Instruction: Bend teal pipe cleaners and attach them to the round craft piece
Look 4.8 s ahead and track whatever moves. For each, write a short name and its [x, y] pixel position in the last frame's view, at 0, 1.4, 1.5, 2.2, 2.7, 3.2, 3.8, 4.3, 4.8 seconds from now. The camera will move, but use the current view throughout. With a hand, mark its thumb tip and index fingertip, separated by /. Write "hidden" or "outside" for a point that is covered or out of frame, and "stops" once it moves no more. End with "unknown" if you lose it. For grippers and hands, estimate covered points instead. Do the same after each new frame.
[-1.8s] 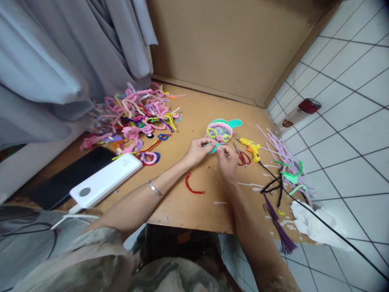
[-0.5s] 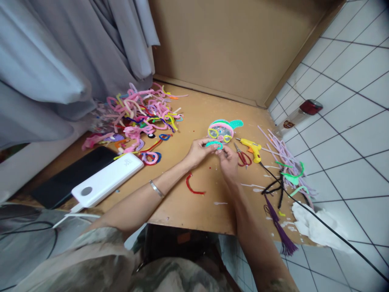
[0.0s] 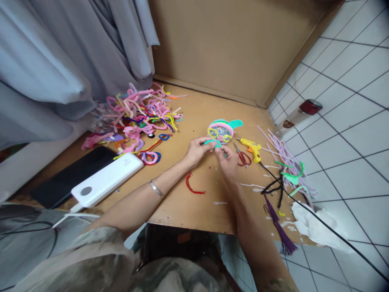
teal pipe cleaner piece: [214, 144] [215, 146] [215, 145] [210, 139] [208, 141] [218, 152] [215, 150] [217, 150] [215, 145]
left hand: [218, 144]/[215, 143] [217, 140]/[217, 144] [217, 140]/[219, 142] [214, 135]/[211, 140] [214, 140]/[210, 146] [221, 149]/[218, 154] [225, 154]/[220, 155] [225, 155]/[220, 156] [223, 150]/[222, 142]
right hand: [216, 148]/[211, 151] [217, 148]/[212, 152] [217, 148]/[213, 152] [215, 150]/[210, 147] [214, 150]/[210, 151] [222, 146]/[219, 145] [222, 145]/[222, 144] [227, 143]/[222, 140] [221, 146]/[220, 146]

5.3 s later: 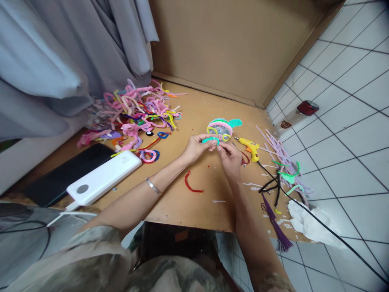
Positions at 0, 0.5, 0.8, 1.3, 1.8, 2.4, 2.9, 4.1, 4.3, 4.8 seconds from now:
left hand: [220, 143]/[219, 139] [218, 140]/[217, 141] [219, 141]/[218, 143] [221, 144]/[223, 140] [219, 144]/[219, 145] [217, 139]/[212, 146] [219, 141]/[215, 147] [218, 140]/[216, 144] stops

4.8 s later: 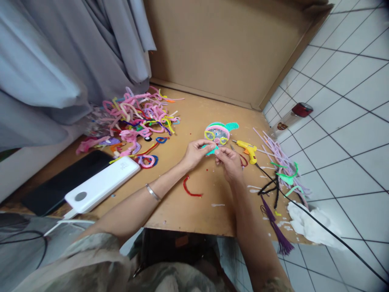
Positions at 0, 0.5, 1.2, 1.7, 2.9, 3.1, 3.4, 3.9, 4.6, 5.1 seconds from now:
right hand: [214, 151]/[215, 153] [216, 149]/[217, 154] [217, 148]/[215, 156] [219, 148]/[218, 152] [220, 147]/[218, 151] [221, 147]/[219, 150] [221, 148]/[219, 150] [218, 150]/[217, 154] [218, 149]/[217, 152] [221, 146]/[219, 142]

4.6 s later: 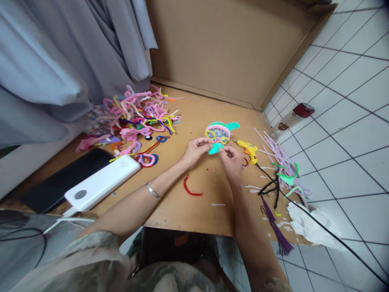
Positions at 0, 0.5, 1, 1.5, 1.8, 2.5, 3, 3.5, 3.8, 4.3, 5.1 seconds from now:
teal pipe cleaner piece: [215, 148] [212, 145] [213, 147] [212, 146] [209, 146] [209, 145] [210, 147] [210, 147] [210, 146] [210, 147] [212, 156]
left hand: [215, 147]/[213, 143] [214, 146]/[211, 147] [218, 156]/[213, 155] [219, 155]/[212, 158] [214, 152]/[209, 155] [215, 153]/[209, 155] [215, 154]/[212, 154] [215, 155]/[211, 156] [215, 154]/[210, 156] [216, 154]/[211, 156] [214, 149]/[210, 152]
right hand: [219, 148]/[218, 152] [222, 146]/[220, 141] [219, 147]/[219, 150] [219, 149]/[219, 151] [216, 149]/[216, 149] [214, 150]/[217, 151] [215, 150]/[216, 153] [216, 151]/[217, 152] [216, 149]/[217, 148] [215, 149]/[217, 151] [213, 152]/[213, 154]

